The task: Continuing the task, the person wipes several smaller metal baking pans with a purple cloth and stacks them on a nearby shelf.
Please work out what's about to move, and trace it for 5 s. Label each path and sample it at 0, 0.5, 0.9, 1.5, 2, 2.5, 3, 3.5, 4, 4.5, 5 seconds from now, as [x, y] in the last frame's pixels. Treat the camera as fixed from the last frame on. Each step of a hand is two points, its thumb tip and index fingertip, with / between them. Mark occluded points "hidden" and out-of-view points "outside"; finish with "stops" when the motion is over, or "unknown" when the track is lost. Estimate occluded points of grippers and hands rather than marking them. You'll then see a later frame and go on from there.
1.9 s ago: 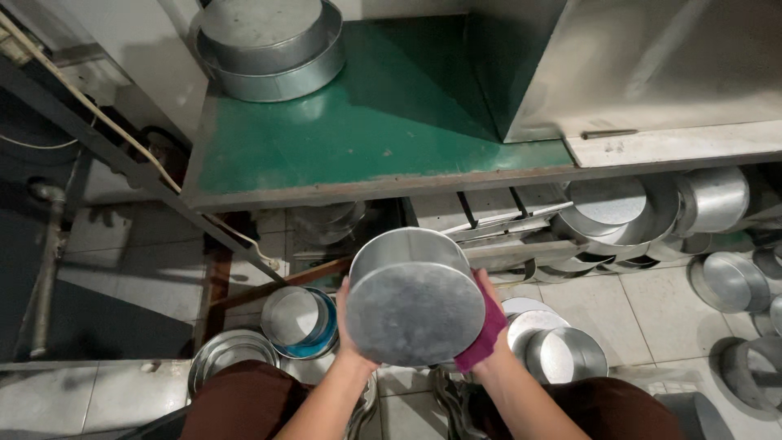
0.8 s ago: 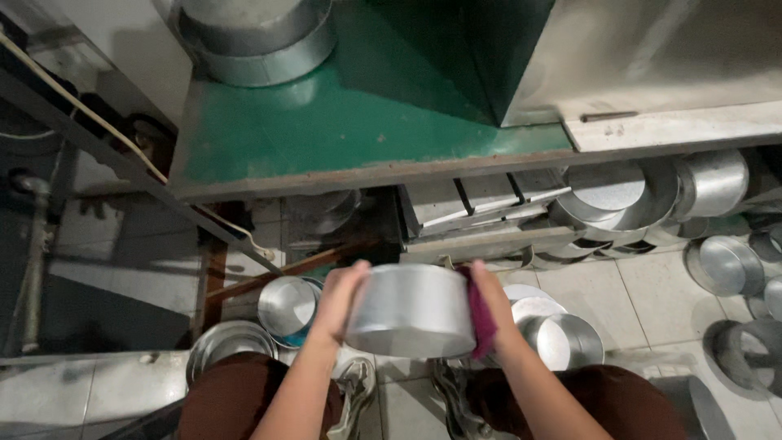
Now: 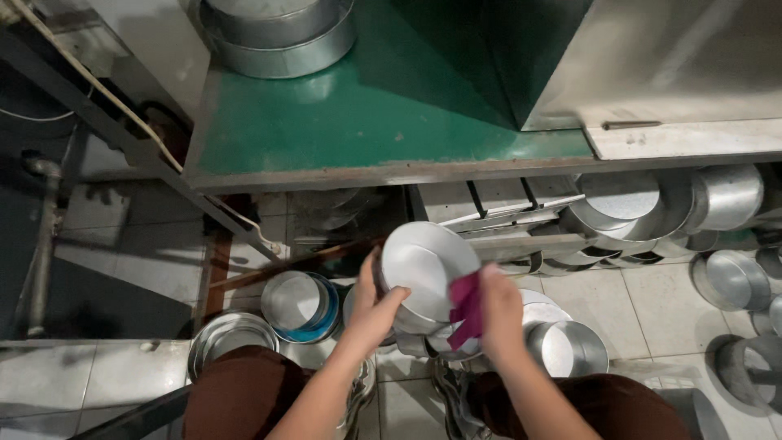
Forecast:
round aluminum baking pan: [428, 275] [421, 272] [444, 287] [452, 299] [455, 312] [459, 318] [457, 318] [439, 301] [432, 289] [457, 289] [435, 304]
purple cloth: [466, 308] [470, 295] [434, 262] [434, 282] [474, 279] [481, 287] [493, 293] [448, 269] [430, 299] [425, 297] [463, 255]
left hand: [404, 288]/[374, 247] [404, 296]/[377, 246] [412, 297]/[393, 248] [416, 308]/[412, 253] [413, 308]/[421, 257] [420, 312]/[429, 260] [421, 309]/[430, 257] [403, 286]/[412, 242] [397, 280]/[395, 238] [415, 280]/[415, 241] [404, 275]/[413, 241]
right hand: [492, 264]/[453, 295] [495, 269]/[472, 272] [439, 293]/[428, 262] [424, 320]/[410, 286] [424, 307]/[417, 273] [424, 311]/[421, 290] [443, 296]/[437, 273] [447, 296]/[444, 269] [439, 289]/[441, 277] [425, 286]/[406, 275] [457, 293]/[444, 270]

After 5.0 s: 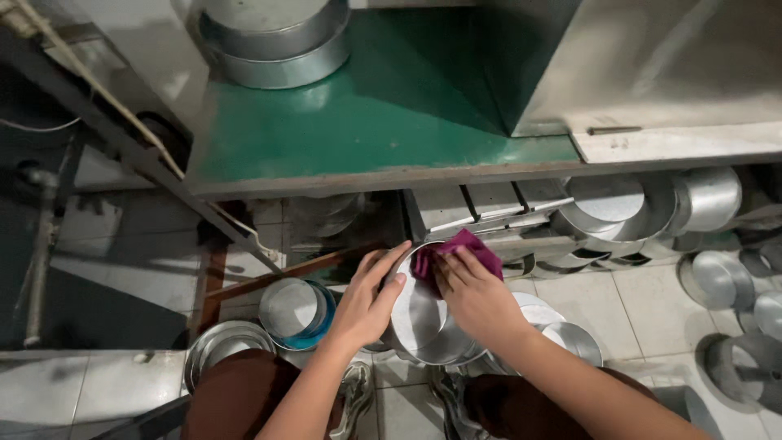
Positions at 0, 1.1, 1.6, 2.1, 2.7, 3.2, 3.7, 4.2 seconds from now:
round aluminum baking pan: [431, 304] [416, 291] [406, 288] [415, 283] [418, 280] [441, 292] [448, 307] [438, 290]
purple cloth: [457, 258] [390, 327] [476, 283] [441, 292] [409, 322] [422, 291] [438, 273] [414, 301]
left hand: [401, 277]/[409, 244] [381, 279]/[393, 241] [375, 271]/[380, 232] [395, 289]/[401, 245] [396, 289]/[400, 246] [398, 273]/[406, 242] [406, 280]/[414, 253] [395, 276]/[400, 244]
right hand: [452, 295]/[439, 273] [394, 340]/[410, 357] [491, 274]/[487, 263] [425, 329]/[419, 313] [414, 329]/[403, 325] [425, 328]/[405, 289] [419, 305]/[406, 269] [422, 333]/[399, 295]

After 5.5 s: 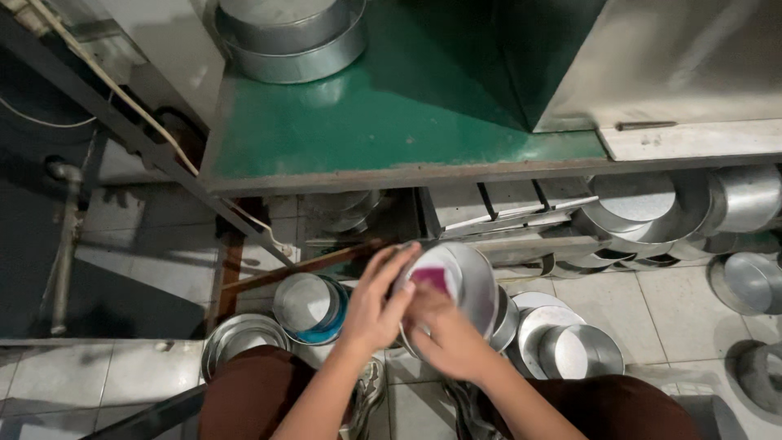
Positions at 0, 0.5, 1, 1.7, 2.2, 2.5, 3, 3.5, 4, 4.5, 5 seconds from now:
round aluminum baking pan: [446, 296] [422, 289] [454, 334] [426, 349] [392, 301] [383, 302] [346, 259] [382, 118] [380, 30] outside outside
purple cloth: [429, 282] [409, 327] [505, 276] [439, 386] [411, 358] [382, 345] [371, 295] [431, 59] outside outside outside
left hand: [408, 281]/[416, 245] [379, 258]/[383, 238] [429, 325]/[379, 342] [387, 364]/[365, 406] [300, 333]/[342, 344] [282, 333]/[336, 336] [235, 303]/[272, 277] [262, 133]/[260, 108] [312, 30]/outside [293, 5]/outside [282, 8]/outside
right hand: [414, 324]/[401, 331] [395, 344]/[416, 342] [525, 262]/[508, 274] outside/[405, 413] [424, 416]/[407, 380] [371, 408]/[351, 367] [369, 344]/[355, 309] [432, 83]/[452, 51] outside outside outside

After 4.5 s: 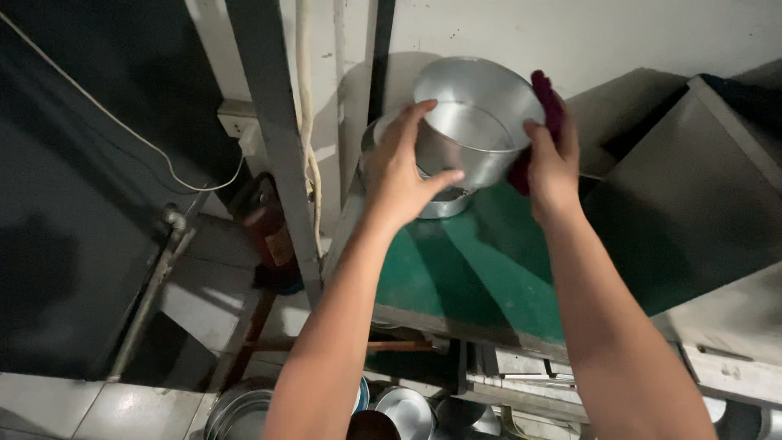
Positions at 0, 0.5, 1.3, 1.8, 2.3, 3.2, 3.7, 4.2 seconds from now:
round aluminum baking pan: [477, 122] [433, 123] [432, 125] [428, 133] [428, 133] hidden hidden hidden
purple cloth: [541, 128] [490, 133] [488, 140] [578, 282] outside outside outside outside
left hand: [459, 181]/[432, 102] [433, 163]/[399, 100] [434, 164]/[385, 97] [458, 308]/[422, 250] outside outside outside outside
right hand: [520, 110]/[549, 77] [481, 110]/[500, 97] [482, 112]/[499, 105] [623, 231]/[612, 194] outside outside outside outside

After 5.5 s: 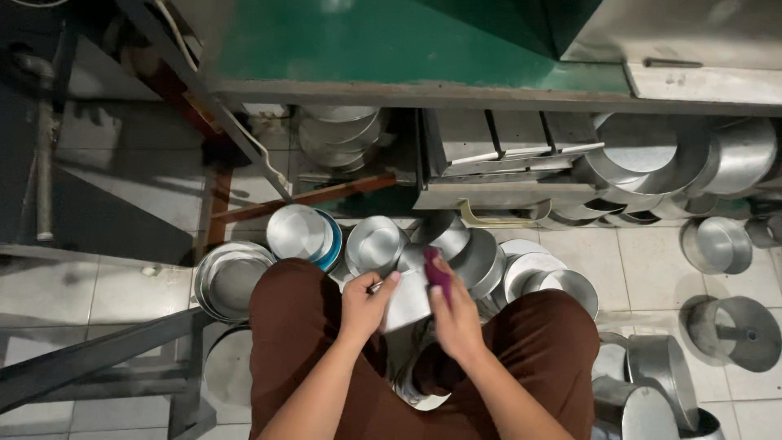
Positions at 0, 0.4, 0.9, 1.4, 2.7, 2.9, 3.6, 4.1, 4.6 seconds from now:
purple cloth: [436, 274] [438, 270] [417, 289] [419, 291] [408, 295] [422, 269] [422, 272] [425, 274] [443, 292]
left hand: [394, 274]/[371, 299] [386, 272]/[372, 298] [371, 263]/[376, 286] [356, 256]/[377, 261] [353, 255]/[377, 260] [365, 260]/[384, 264] [359, 258]/[383, 260] [374, 261]/[391, 275] [385, 271]/[390, 290]
right hand: [430, 296]/[429, 270] [437, 288]/[433, 264] [400, 319]/[398, 285] [394, 334]/[393, 296] [396, 319]/[404, 277] [400, 300]/[404, 262] [405, 301]/[408, 263] [404, 299]/[409, 264] [454, 263]/[445, 258]

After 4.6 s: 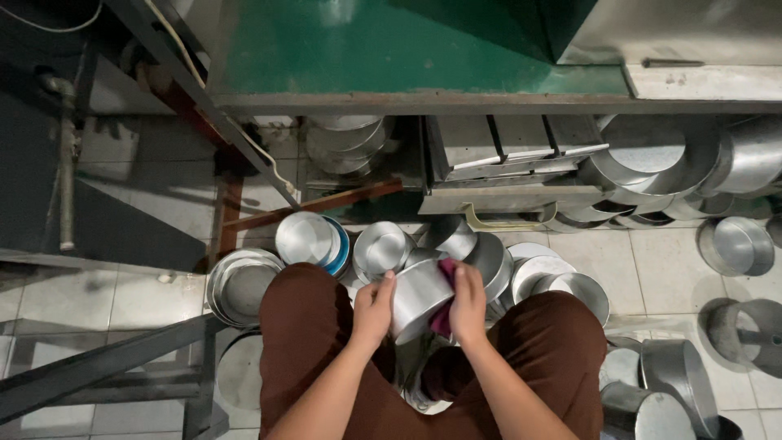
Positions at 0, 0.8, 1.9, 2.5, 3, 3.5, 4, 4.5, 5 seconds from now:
purple cloth: [446, 297] [454, 319] [417, 287] [417, 300] [415, 301] [418, 298] [422, 297] [430, 288] [432, 289]
small round aluminum baking pan: [420, 293] [421, 290] [401, 298] stops
left hand: [390, 277]/[395, 295] [373, 265]/[383, 266] [369, 273]/[368, 293] [367, 273]/[373, 285] [371, 264]/[373, 276] stops
right hand: [457, 269]/[448, 264] [461, 263]/[437, 273] [416, 322]/[418, 291] [408, 332]/[402, 300] [444, 297]/[448, 280] [448, 295]/[449, 287] [456, 285]/[449, 278] [455, 282]/[453, 277] [453, 280]/[448, 272]

